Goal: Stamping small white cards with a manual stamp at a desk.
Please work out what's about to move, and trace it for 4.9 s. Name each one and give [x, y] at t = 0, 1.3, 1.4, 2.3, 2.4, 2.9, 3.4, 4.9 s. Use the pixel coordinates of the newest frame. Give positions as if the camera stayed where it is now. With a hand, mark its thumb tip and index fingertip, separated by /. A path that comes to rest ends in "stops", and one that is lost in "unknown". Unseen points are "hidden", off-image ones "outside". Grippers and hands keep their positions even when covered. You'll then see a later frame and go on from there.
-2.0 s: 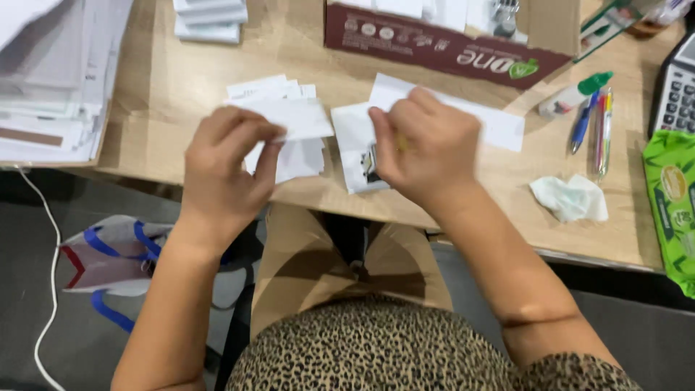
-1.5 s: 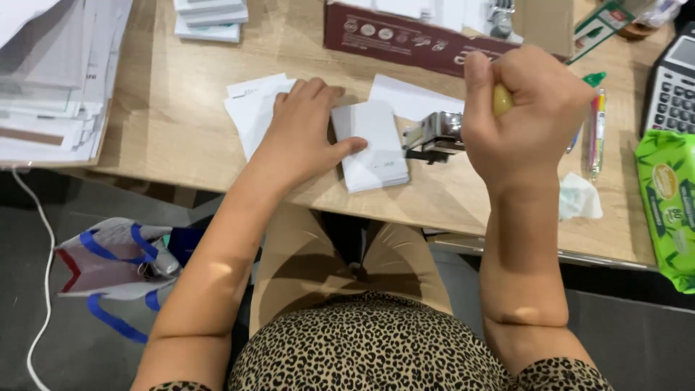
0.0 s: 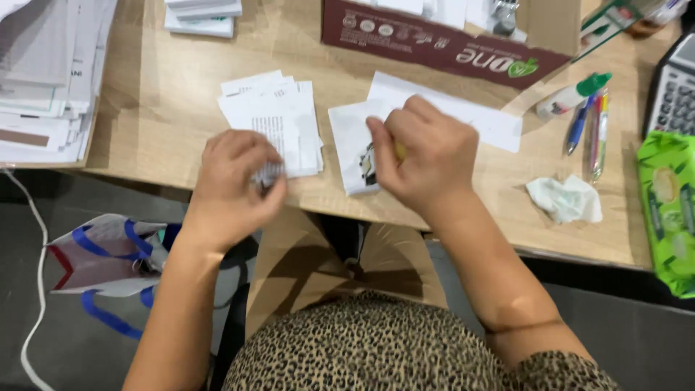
metal numbering stamp with yellow handle: [377, 162] [449, 158] [450, 160] [447, 160] [427, 160] [374, 164] [448, 155] [458, 99]
small white card with printed text: [271, 133] [259, 118] [259, 118] [259, 118] [259, 118] hidden hidden hidden
small white card with yellowish picture: hidden [378, 154] [378, 154] [376, 146] [371, 136] [281, 129] [262, 116] hidden
small white card: hidden hidden hidden hidden hidden hidden [373, 144] [256, 114]
left hand: [282, 177]/[278, 172] [345, 120]/[390, 93] [343, 120]/[407, 94] [349, 113]/[388, 99] [359, 109]/[387, 74] [293, 172]/[291, 161] [360, 134]/[353, 96] [367, 142]/[354, 98]
right hand: [374, 120]/[386, 149] [476, 92]/[496, 146] [479, 92]/[497, 147] [469, 89]/[485, 141] [439, 92]/[453, 139] [372, 122]/[395, 152] [476, 80]/[501, 138] [477, 11]/[506, 61]

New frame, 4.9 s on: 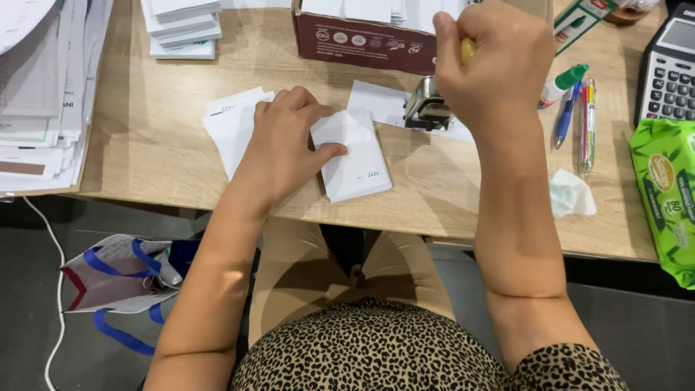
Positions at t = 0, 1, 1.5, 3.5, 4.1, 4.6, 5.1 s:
metal numbering stamp with yellow handle: [431, 102] [392, 142] [388, 156] [419, 86] [423, 99] [425, 94] [427, 93]
small white card with pale print: [353, 155] [235, 131] hidden hidden hidden hidden hidden
small white card with blue and orange picture: hidden hidden [352, 148] [276, 132] stops
small white card with pale blue picture: hidden hidden hidden [351, 149] [268, 137] [239, 106] [220, 90]
left hand: [347, 151]/[332, 109] [344, 146]/[325, 104] [334, 134]/[335, 112] [344, 156]/[322, 98] [276, 197]/[272, 134] [210, 108]/[216, 114] [184, 65]/[189, 86]
right hand: [441, 15]/[474, 62] [395, 55]/[417, 105] [386, 83]/[406, 120] outside/[470, 43] [445, 2]/[460, 38] outside/[465, 49] outside/[471, 46]

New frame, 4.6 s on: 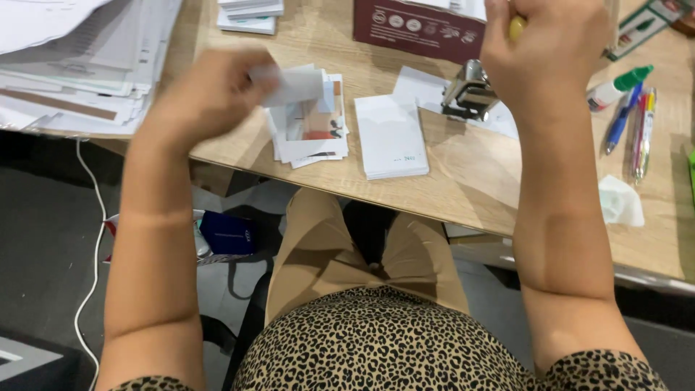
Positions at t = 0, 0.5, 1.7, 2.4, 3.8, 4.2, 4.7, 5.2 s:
metal numbering stamp with yellow handle: [472, 91] [474, 90] [472, 98] [398, 146] [397, 151] [404, 151] [449, 127] [406, 143]
small white card with pale blue picture: [293, 86] [278, 68] [282, 118] hidden hidden hidden hidden hidden
small white card with blue and grey photo: [391, 135] [391, 135] [391, 135] [295, 98] [305, 123] [305, 123] hidden hidden
small white card with printed table: hidden hidden hidden [369, 132] [351, 70] [293, 118] [286, 111] hidden
small white card with grey diagram: hidden hidden hidden hidden [362, 139] [362, 139] [390, 135] [354, 70]
left hand: [269, 82]/[273, 90] [254, 39]/[255, 59] [391, 134]/[379, 90] [287, 127]/[292, 123] [328, 65]/[336, 62] [312, 161]/[300, 155] [385, 130]/[378, 95] [337, 68]/[342, 63]
right hand: outside/[519, 47] outside/[526, 45] [493, 5]/[524, 55] [394, 78]/[421, 111] [398, 79]/[417, 115] [412, 75]/[428, 107] [471, 38]/[505, 92] [415, 69]/[427, 108]

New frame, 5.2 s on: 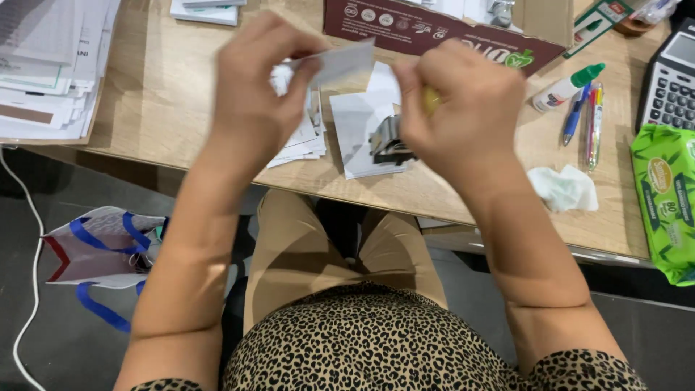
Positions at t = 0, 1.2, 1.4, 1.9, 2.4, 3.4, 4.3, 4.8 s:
metal numbering stamp with yellow handle: [393, 139] [441, 129] [448, 117] [380, 147] [439, 106] [456, 99] [395, 143] [402, 140]
small white card with grey diagram: [339, 62] [273, 102] [273, 102] hidden hidden hidden hidden hidden
small white card with grey-green photo: [354, 130] [377, 137] [379, 131] [281, 117] [270, 96] [270, 96] hidden hidden
small white card with dark grey photo: hidden hidden hidden [366, 125] [366, 125] [393, 135] [295, 114] [267, 95]
left hand: [319, 59]/[325, 54] [377, 142]/[373, 94] [372, 136]/[398, 77] [292, 154]/[302, 143] [374, 147]/[360, 88] [371, 149]/[397, 103] [307, 157]/[299, 138] [358, 147]/[352, 89]
right hand: [402, 62]/[414, 102] [464, 48]/[492, 97] [474, 33]/[502, 85] [379, 86]/[408, 121] [469, 13]/[500, 69] [486, 15]/[503, 64] [393, 74]/[417, 108] [410, 63]/[421, 92]

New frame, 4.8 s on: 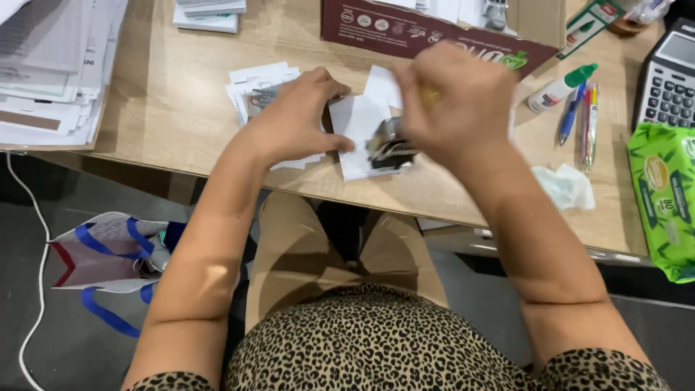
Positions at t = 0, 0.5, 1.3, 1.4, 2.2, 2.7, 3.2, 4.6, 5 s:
metal numbering stamp with yellow handle: [393, 142] [448, 118] [451, 124] [451, 125] [430, 132] [370, 156] [442, 125] [447, 88] [448, 88]
small white card with grey and brown photo: [357, 128] [370, 129] [374, 141] [374, 143] [369, 130] [279, 124] [261, 104] hidden hidden
left hand: [353, 150]/[346, 92] [351, 146]/[352, 95] [341, 135]/[394, 98] [342, 139]/[393, 101] [338, 121]/[372, 90] [299, 172]/[283, 148] [364, 147]/[349, 86] [370, 140]/[356, 91] [370, 135]/[365, 100]
right hand: [399, 66]/[411, 94] [472, 37]/[497, 81] [478, 43]/[505, 90] [478, 44]/[505, 91] [448, 46]/[479, 96] [371, 107]/[392, 135] [471, 41]/[503, 95] outside/[508, 47] [469, 4]/[497, 53]

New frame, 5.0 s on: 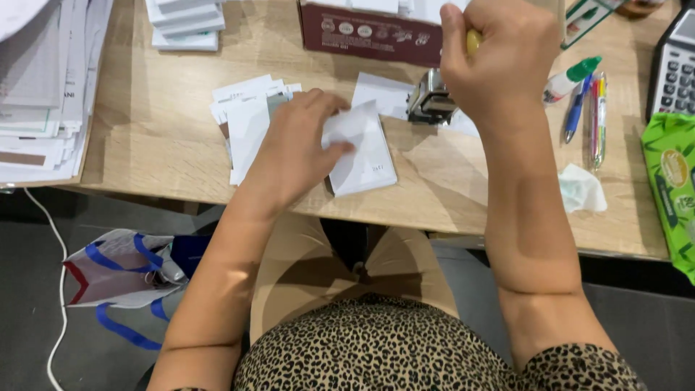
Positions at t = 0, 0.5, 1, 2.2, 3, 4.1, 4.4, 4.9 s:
metal numbering stamp with yellow handle: [433, 96] [361, 170] [403, 122] [433, 105] [436, 104] [437, 103] [438, 101] [362, 170]
small white card with dark photo: [359, 148] [261, 137] [247, 121] [247, 121] [247, 121] [247, 121] [247, 121] hidden
small white card with colourful photo: hidden [350, 162] [350, 162] [350, 162] [350, 162] [377, 159] [374, 162] [244, 157]
left hand: [355, 148]/[348, 113] [261, 173]/[258, 168] [360, 172]/[331, 93] [353, 148]/[383, 120] [353, 152]/[355, 93] [355, 151]/[355, 108] [343, 130]/[356, 74] [270, 186]/[265, 172]
right hand: [449, 6]/[482, 56] [354, 107]/[384, 138] [403, 26]/[443, 67] [445, 12]/[477, 58] [446, 15]/[475, 56] [444, 13]/[472, 56] [453, 5]/[488, 62] [357, 107]/[390, 142]

